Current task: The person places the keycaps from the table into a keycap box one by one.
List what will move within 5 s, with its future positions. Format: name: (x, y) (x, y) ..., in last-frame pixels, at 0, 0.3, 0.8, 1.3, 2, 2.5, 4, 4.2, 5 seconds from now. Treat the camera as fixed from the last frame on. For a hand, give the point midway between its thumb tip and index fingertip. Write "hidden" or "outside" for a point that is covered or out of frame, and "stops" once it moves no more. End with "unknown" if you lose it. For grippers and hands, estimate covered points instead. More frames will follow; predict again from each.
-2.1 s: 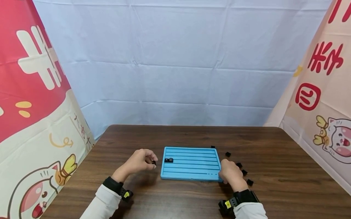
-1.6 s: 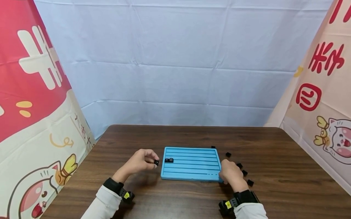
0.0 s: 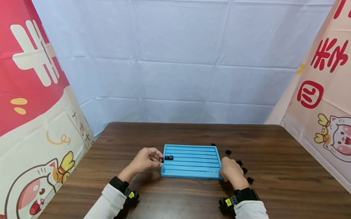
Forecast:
black keycap: (161, 160) (161, 160) (166, 158) (171, 155) (174, 155) (176, 157) stops
left hand: (166, 162) (166, 162) (171, 160) (176, 156) (179, 155) stops

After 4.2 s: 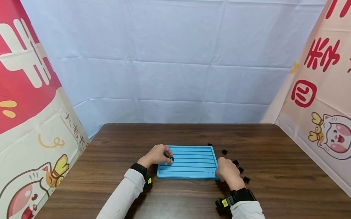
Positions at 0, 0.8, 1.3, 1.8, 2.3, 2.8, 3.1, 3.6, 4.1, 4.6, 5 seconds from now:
left hand: (177, 159) (177, 156) (175, 153) (176, 147) (177, 144) (174, 145) (172, 146) (169, 148) unknown
right hand: (223, 173) (221, 171) (219, 160) (210, 152) (206, 148) (209, 147) (211, 146) (213, 147) (215, 146) (218, 147) (218, 147)

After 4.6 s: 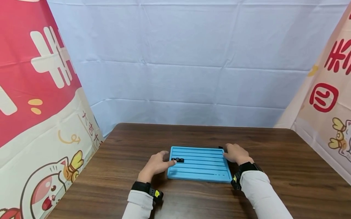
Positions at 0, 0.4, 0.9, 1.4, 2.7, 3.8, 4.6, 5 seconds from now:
left hand: (176, 156) (176, 158) (176, 161) (176, 165) (174, 168) stops
right hand: (229, 150) (230, 151) (233, 152) (235, 153) (237, 158) (237, 156) (235, 154) (233, 154)

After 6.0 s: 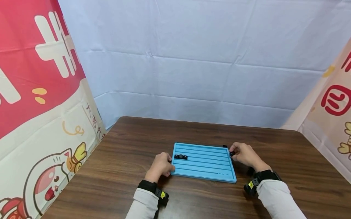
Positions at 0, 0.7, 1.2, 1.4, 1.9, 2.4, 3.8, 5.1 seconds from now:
black keycap: (232, 154) (231, 155) (227, 154) (227, 154) (226, 155) (219, 156) (196, 159) (190, 158)
right hand: (235, 154) (234, 156) (230, 155) (230, 155) (230, 156) (223, 157) (199, 160) (194, 159)

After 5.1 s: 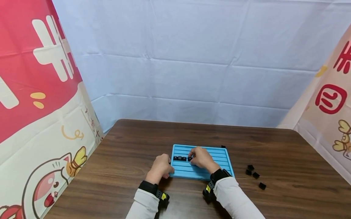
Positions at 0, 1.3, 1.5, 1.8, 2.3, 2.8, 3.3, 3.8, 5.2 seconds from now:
right hand: (194, 160) (192, 160) (192, 160) (192, 159) (195, 158) (196, 160) (201, 156) (211, 148) (222, 143)

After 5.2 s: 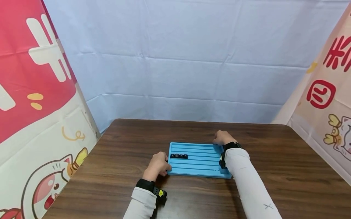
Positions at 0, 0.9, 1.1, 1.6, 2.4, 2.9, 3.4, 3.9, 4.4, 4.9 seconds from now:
right hand: (218, 140) (221, 143) (222, 143) (222, 142) (222, 134) (218, 137) (212, 141) (209, 144) stops

